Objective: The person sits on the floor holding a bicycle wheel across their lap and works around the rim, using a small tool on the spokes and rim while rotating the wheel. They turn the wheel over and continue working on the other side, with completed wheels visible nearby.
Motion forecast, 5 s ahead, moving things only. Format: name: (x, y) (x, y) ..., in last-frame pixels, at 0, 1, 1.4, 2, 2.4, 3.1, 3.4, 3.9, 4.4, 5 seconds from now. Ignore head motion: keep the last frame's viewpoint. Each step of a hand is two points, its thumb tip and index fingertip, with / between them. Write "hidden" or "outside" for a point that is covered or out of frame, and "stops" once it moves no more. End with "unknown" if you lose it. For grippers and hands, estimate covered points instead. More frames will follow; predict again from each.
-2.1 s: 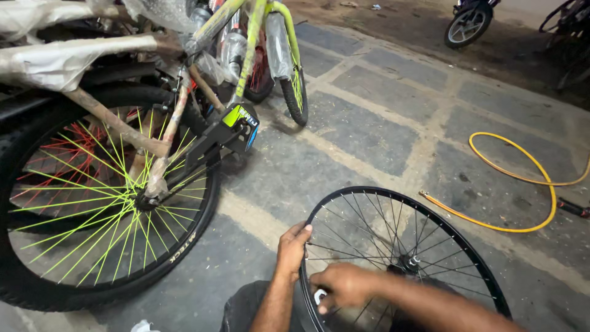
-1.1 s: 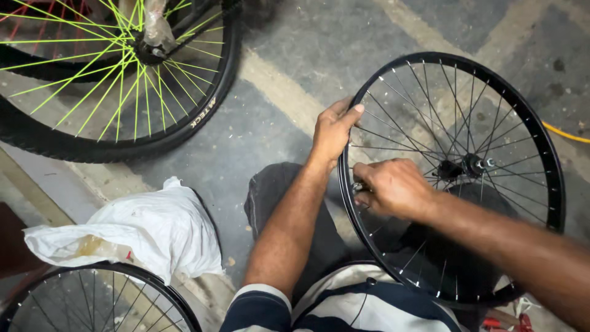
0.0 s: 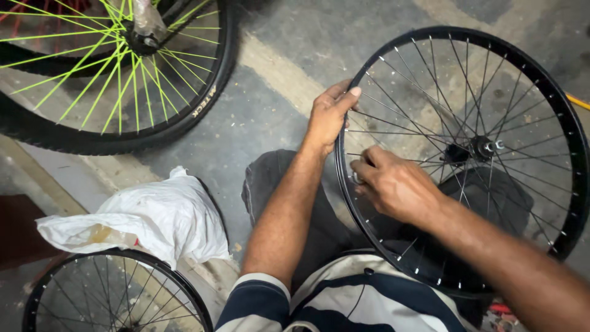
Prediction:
black spoked bicycle wheel: (466, 154) (464, 145) (461, 149) (462, 149) (464, 151) (459, 147) (461, 147) (456, 150) (452, 147) (470, 149)
small round metal spoke wrench: (356, 176) (382, 168) (356, 176) (355, 178) (354, 179) (348, 174) stops
left hand: (358, 92)/(358, 82) (356, 100)/(343, 77) (358, 106)/(345, 85) (359, 105)/(345, 84) (360, 103)/(348, 85) (351, 100)/(341, 86) (348, 102)/(340, 86) (347, 101)/(339, 87) (343, 101)/(335, 85) (352, 103)/(343, 86)
right hand: (360, 194)/(354, 167) (380, 182)/(386, 167) (354, 171)/(349, 165) (358, 187)/(359, 175) (362, 183)/(355, 169) (360, 181)/(360, 171) (352, 189)/(348, 177) (356, 186)/(353, 171) (348, 182)/(352, 172) (351, 186)/(347, 181)

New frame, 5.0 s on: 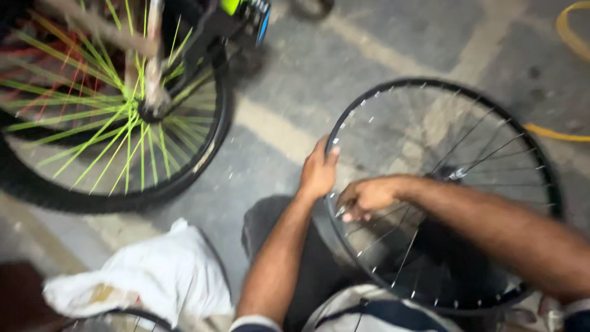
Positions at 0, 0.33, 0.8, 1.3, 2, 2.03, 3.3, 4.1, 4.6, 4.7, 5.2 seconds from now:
small round metal spoke wrench: (342, 212) (347, 208) (354, 203) (365, 250) (368, 251) (366, 251) (365, 252) (370, 250) (365, 249) (365, 248) (360, 247)
right hand: (343, 224)/(339, 220) (348, 222)/(347, 211) (353, 210)/(352, 199) (369, 256)/(359, 244) (377, 257)/(369, 247) (376, 257)/(366, 247) (366, 266)/(361, 258) (368, 249)/(362, 239) (371, 259)/(370, 251) (377, 257)/(374, 249) (364, 254)/(353, 238)

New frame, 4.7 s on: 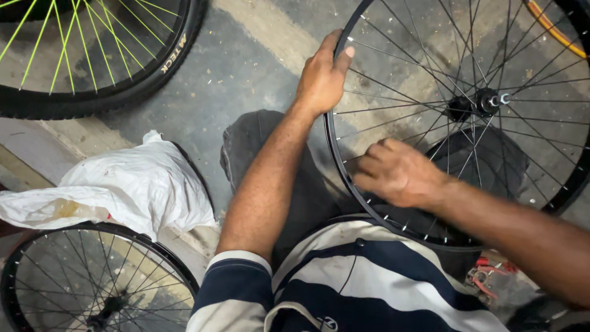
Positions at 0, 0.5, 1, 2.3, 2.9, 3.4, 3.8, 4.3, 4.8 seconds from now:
black spoked bicycle wheel: (469, 107) (467, 108) (467, 107) (466, 108) (481, 95) (487, 111) (494, 98) (470, 115) (474, 114)
small round metal spoke wrench: (362, 180) (358, 178) (368, 177) (361, 180) (429, 134) (447, 110) (403, 115) (350, 105) (372, 148)
left hand: (349, 50)/(337, 28) (349, 49)/(338, 30) (351, 48)/(341, 29) (343, 51)/(333, 32) (377, 14)/outside (373, 28)/(418, 21) (397, 93)/(386, 56) (353, 63)/(351, 60) (355, 68)/(350, 58)
right hand: (374, 189)/(372, 180) (361, 187)/(351, 167) (383, 185)/(379, 174) (362, 190)/(355, 173) (421, 145)/(422, 130) (439, 117)/(441, 101) (400, 125)/(404, 108) (349, 113)/(352, 99) (376, 154)/(375, 139)

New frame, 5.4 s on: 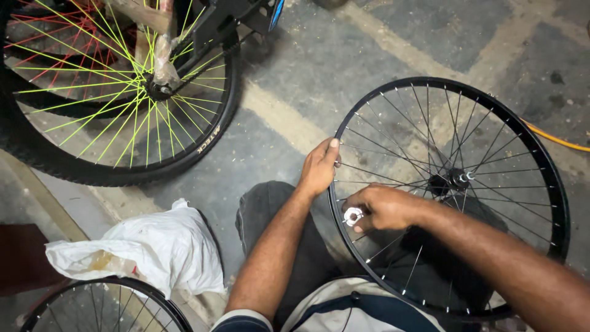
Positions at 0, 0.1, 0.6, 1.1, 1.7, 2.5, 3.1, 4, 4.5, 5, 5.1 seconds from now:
black spoked bicycle wheel: (448, 185) (447, 185) (447, 185) (447, 183) (447, 183) (450, 186) (447, 184) (465, 173) (458, 182) (460, 181) (458, 176)
small round metal spoke wrench: (353, 216) (351, 218) (351, 221) (349, 222) (348, 222) (354, 221) (350, 224) (438, 166) (424, 172) (382, 155) (392, 139)
left hand: (334, 141)/(340, 145) (335, 140)/(340, 145) (339, 141)/(342, 140) (338, 144)/(335, 140) (340, 143)/(340, 141) (345, 144)/(344, 142) (344, 144)/(345, 145) (389, 106)/(414, 84) (363, 128)/(397, 102) (394, 187)/(374, 157) (384, 176)/(371, 147)
right hand: (357, 229)/(346, 211) (355, 230)/(351, 212) (358, 234)/(356, 218) (355, 233)/(353, 221) (351, 240)/(345, 227) (357, 221)/(355, 216) (359, 232)/(356, 220) (440, 174)/(434, 163) (421, 179)/(415, 168) (384, 152)/(383, 147) (389, 146)/(389, 137)

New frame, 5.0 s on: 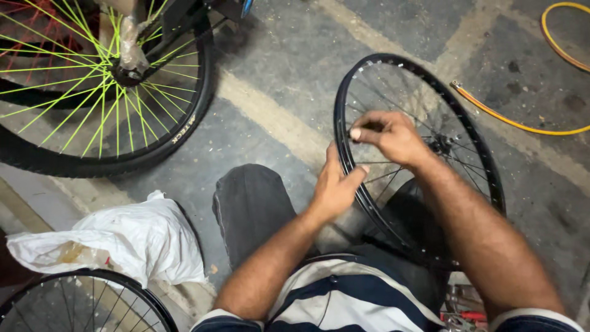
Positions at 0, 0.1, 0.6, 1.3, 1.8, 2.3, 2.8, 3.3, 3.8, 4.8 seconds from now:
black spoked bicycle wheel: (424, 157) (423, 152) (415, 146) (422, 143) (423, 146) (423, 146) (424, 143) (425, 144) (426, 145) (420, 158)
small round metal spoke wrench: (353, 136) (362, 120) (365, 162) (365, 154) (350, 168) (347, 198) (349, 194) (348, 197) (348, 198) (390, 106)
left hand: (365, 165)/(346, 137) (356, 156)/(343, 129) (341, 144)/(335, 125) (331, 145)/(332, 127) (319, 130)/(320, 133) (324, 131)/(322, 135) (320, 124)/(322, 126) (322, 126)/(324, 131) (319, 130)/(322, 131) (324, 189)/(315, 177)
right hand: (354, 133)/(354, 129) (359, 126)/(359, 118) (365, 168)/(365, 156) (365, 161)/(367, 150) (350, 176)/(352, 163) (353, 202)/(347, 193) (352, 208)/(335, 187) (351, 208)/(347, 199) (351, 213)/(343, 201) (382, 108)/(392, 98)

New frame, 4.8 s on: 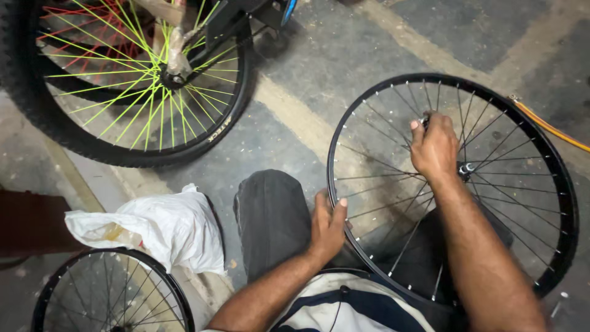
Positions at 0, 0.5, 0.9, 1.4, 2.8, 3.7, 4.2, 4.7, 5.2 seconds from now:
black spoked bicycle wheel: (452, 180) (455, 184) (432, 180) (439, 182) (444, 183) (434, 188) (439, 188) (442, 176) (439, 176)
small round metal spoke wrench: (424, 121) (429, 120) (400, 132) (349, 209) (339, 213) (336, 215) (345, 216) (357, 217) (340, 208)
left hand: (343, 201)/(336, 188) (352, 259)/(333, 235) (336, 87)/(344, 100) (340, 132)/(338, 132) (329, 132)/(340, 139) (326, 137)/(334, 141) (339, 115)/(343, 122) (337, 132)/(334, 126) (327, 127)/(336, 133)
right hand: (415, 123)/(427, 112) (424, 122)/(428, 111) (397, 137)/(401, 116) (348, 220)/(348, 202) (338, 223)/(341, 223) (338, 227)/(339, 212) (339, 231)/(339, 225) (356, 228)/(357, 217) (336, 202)/(341, 200)

